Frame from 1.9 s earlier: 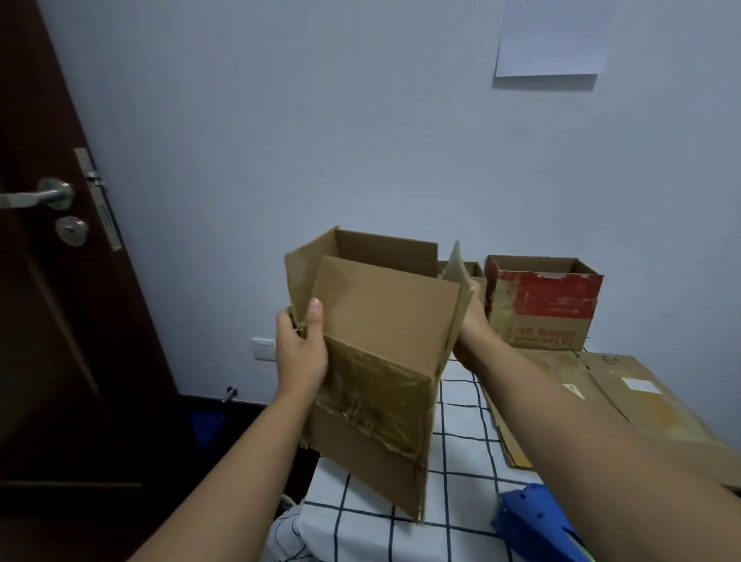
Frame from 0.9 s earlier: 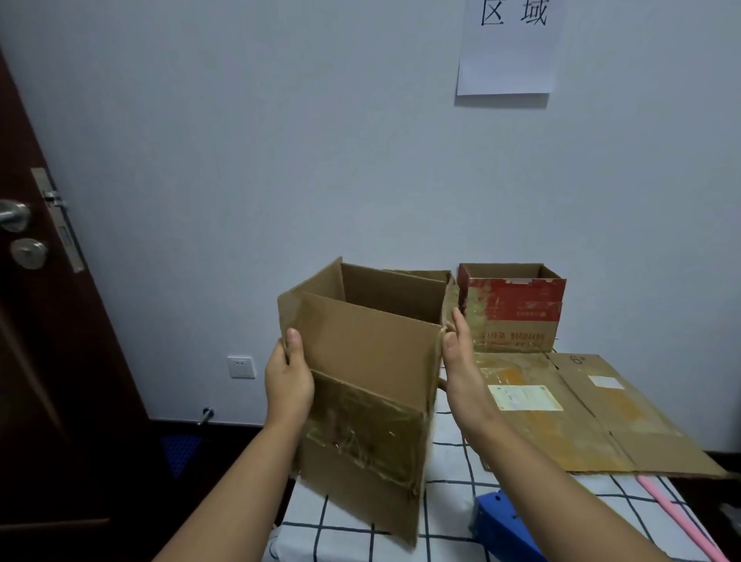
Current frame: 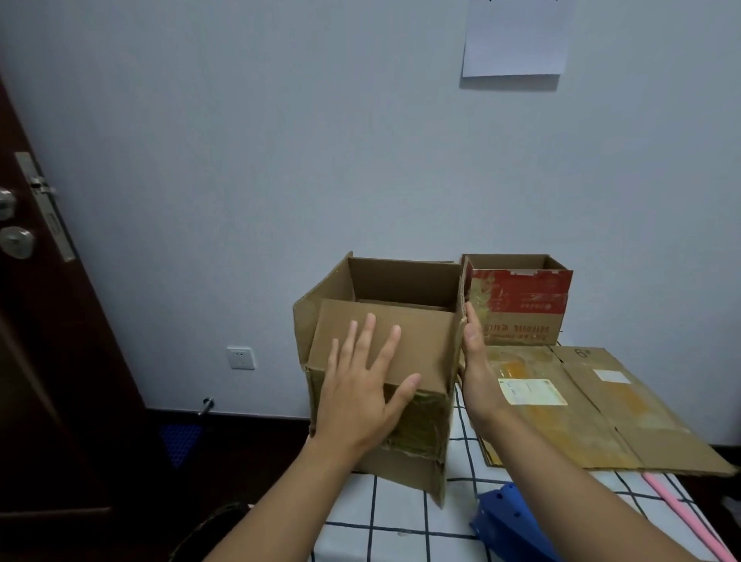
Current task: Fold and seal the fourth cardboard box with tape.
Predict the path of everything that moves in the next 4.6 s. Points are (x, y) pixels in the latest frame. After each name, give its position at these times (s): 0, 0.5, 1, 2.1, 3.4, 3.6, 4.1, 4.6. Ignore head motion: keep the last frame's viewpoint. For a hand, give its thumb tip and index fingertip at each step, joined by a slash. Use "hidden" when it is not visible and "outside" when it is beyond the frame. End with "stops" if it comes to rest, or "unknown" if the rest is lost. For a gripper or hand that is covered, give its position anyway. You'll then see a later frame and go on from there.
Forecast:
brown cardboard box with black Chinese print: (382, 371) (383, 373) (388, 352) (400, 366) (401, 369) (400, 373) stops
left hand: (412, 372)/(396, 322) (424, 382)/(387, 345) (430, 379)/(376, 332) (352, 342)/(350, 336) (348, 320)/(312, 307) (343, 331)/(323, 310) (385, 300)/(366, 245) (402, 338)/(384, 321)
right hand: (467, 326)/(466, 296) (473, 327)/(466, 316) (439, 321)/(456, 316) (461, 350)/(473, 329) (454, 335)/(496, 310) (448, 341)/(487, 309) (444, 343)/(446, 333) (444, 341)/(462, 301)

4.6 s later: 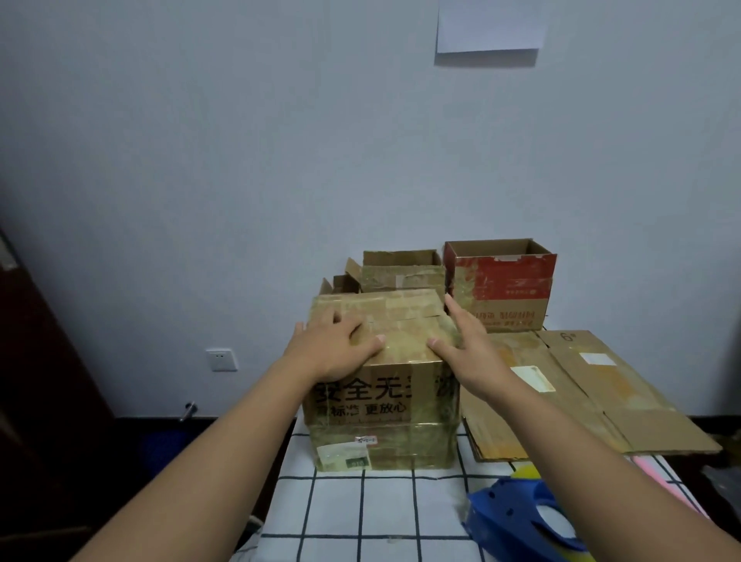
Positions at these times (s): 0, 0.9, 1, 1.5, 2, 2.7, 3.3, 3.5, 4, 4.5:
brown cardboard box with black Chinese print: (382, 377) (379, 379) (380, 380) (380, 366) (375, 413) (378, 413) (378, 419) (377, 418) (381, 419) (374, 414)
blue tape dispenser with yellow tape roll: (533, 518) (533, 518) (533, 518) (533, 518) (533, 518) (533, 518) (544, 531) (557, 511) (514, 325) (394, 314)
left hand: (382, 336)/(364, 317) (384, 341)/(364, 316) (385, 339)/(364, 315) (387, 328)/(362, 296) (380, 357)/(359, 329) (397, 358)/(375, 327) (395, 360)/(375, 333) (396, 360)/(376, 332) (386, 346)/(375, 323) (311, 288)/(355, 294)
right hand: (426, 337)/(444, 293) (397, 319)/(405, 299) (406, 320)/(418, 304) (416, 302)/(426, 281) (411, 336)/(418, 318) (503, 406)/(510, 383) outside/(567, 559) (562, 552)/(586, 542) (527, 377)/(543, 361) (409, 346)/(407, 317)

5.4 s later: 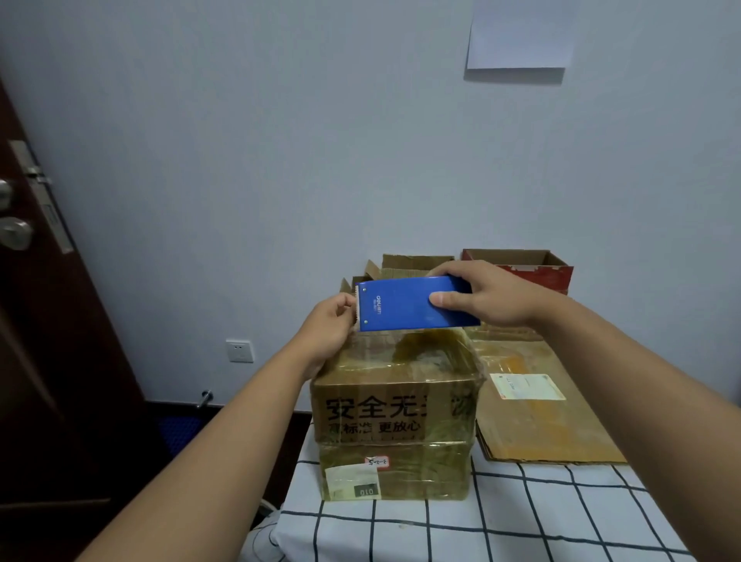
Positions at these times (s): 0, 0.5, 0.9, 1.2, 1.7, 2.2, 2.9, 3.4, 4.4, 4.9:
blue tape dispenser with yellow tape roll: (417, 307) (410, 289) (404, 295) (402, 294) (387, 293) (396, 300) (394, 301) (397, 301) (438, 294) (438, 304)
left hand: (358, 307)/(370, 312) (342, 295)/(360, 294) (348, 306)/(360, 304) (335, 305)/(342, 308) (279, 324)/(283, 326) (299, 338)/(300, 343) (306, 339)/(309, 330) (350, 346)/(332, 314) (360, 341)/(351, 316) (352, 334)/(362, 307)
right hand: (429, 293)/(422, 284) (400, 243)/(414, 247) (402, 252)/(397, 252) (395, 272)/(397, 249) (376, 271)/(374, 248) (385, 277)/(381, 254) (381, 278)/(380, 255) (381, 279)/(383, 257) (422, 265)/(420, 252) (419, 274)/(431, 261)

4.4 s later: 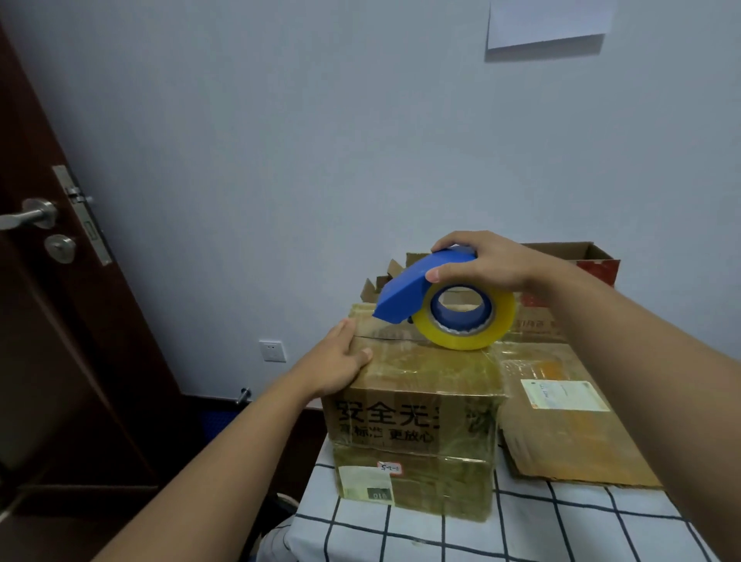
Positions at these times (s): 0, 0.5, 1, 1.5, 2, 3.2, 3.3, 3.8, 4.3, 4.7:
brown cardboard box with black Chinese print: (413, 411) (406, 409) (401, 409) (402, 409) (398, 411) (401, 409) (401, 410) (398, 409) (410, 421) (421, 427)
blue tape dispenser with yellow tape roll: (448, 298) (447, 308) (442, 315) (445, 318) (477, 322) (544, 368) (544, 362) (544, 386) (546, 431) (566, 464)
left hand: (370, 346)/(364, 320) (364, 339)/(376, 310) (366, 340)/(387, 315) (374, 340)/(378, 327) (379, 343)/(379, 317) (411, 349)/(407, 327) (411, 352)/(409, 336) (450, 375)/(427, 323) (469, 435)/(467, 358) (484, 442)/(486, 365)
right hand: (428, 267)/(429, 252) (425, 276)/(442, 261) (398, 291)/(407, 278) (385, 312)/(396, 290) (418, 316)/(425, 298) (487, 345)/(477, 314) (485, 338)/(475, 306) (493, 355)/(482, 318) (491, 380)/(494, 330) (521, 418)/(533, 356)

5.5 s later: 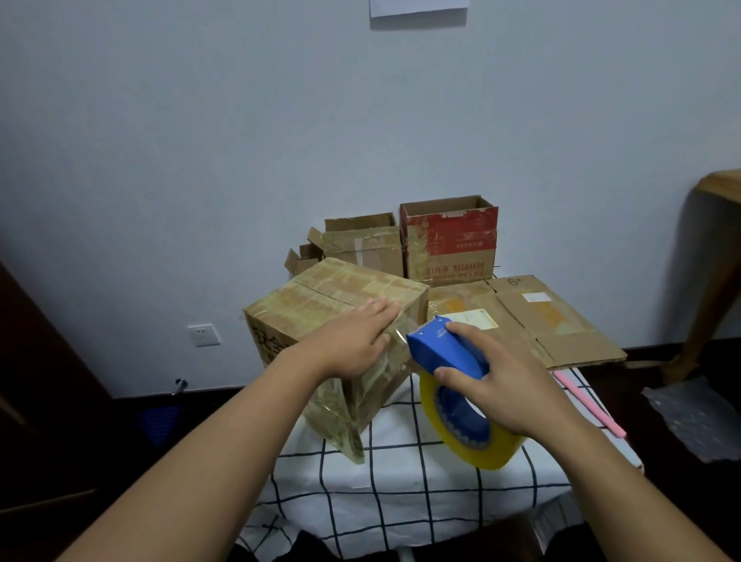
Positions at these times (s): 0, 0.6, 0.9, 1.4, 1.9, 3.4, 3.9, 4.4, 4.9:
brown cardboard box with black Chinese print: (338, 350) (338, 349) (339, 349) (334, 350) (329, 348) (332, 349) (314, 319) (356, 352) (350, 353)
blue tape dispenser with yellow tape roll: (463, 392) (483, 427) (461, 410) (482, 398) (452, 396) (455, 394) (479, 386) (533, 418) (414, 380)
left hand: (386, 332)/(397, 296) (408, 324)/(402, 300) (403, 325)/(401, 298) (391, 329)/(397, 310) (365, 352)/(357, 313) (356, 361)/(357, 297) (321, 346)/(318, 271) (354, 390)/(362, 321) (337, 281)/(364, 325)
right hand: (437, 367)/(446, 320) (439, 401)/(438, 357) (410, 382)/(420, 366) (441, 363)/(450, 336) (433, 368)/(452, 334) (435, 369)/(455, 337) (459, 357)/(481, 325) (496, 382)/(473, 319) (396, 364)/(375, 282)

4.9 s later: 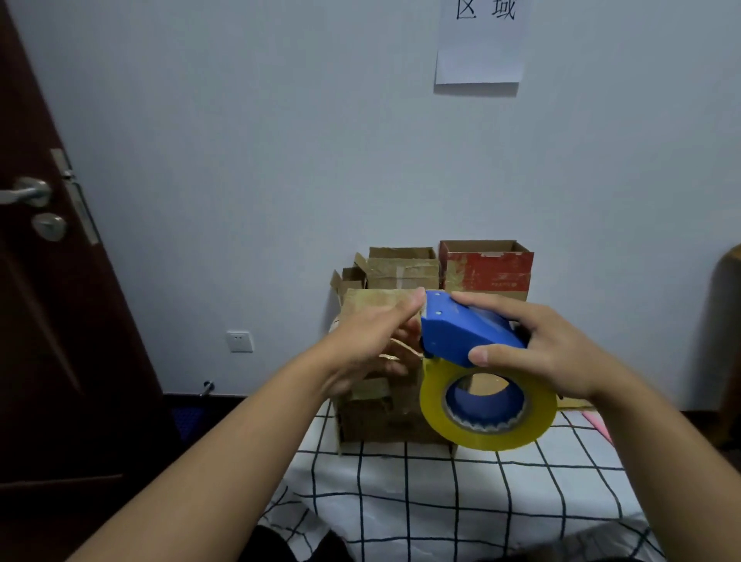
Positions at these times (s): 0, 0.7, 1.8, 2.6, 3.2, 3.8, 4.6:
blue tape dispenser with yellow tape roll: (484, 371) (443, 378) (441, 391) (458, 378) (525, 352) (516, 354) (499, 345)
left hand: (423, 289)/(432, 331) (394, 325)/(407, 320) (389, 360)/(387, 342) (384, 352)/(390, 344) (333, 338)/(336, 333) (333, 342)/(333, 328) (316, 348)/(316, 334)
right hand: (475, 354)/(452, 293) (449, 348)/(427, 298) (437, 365)/(417, 314) (439, 370)/(423, 310) (485, 338)/(458, 305) (479, 349)/(448, 316) (455, 341)/(424, 311)

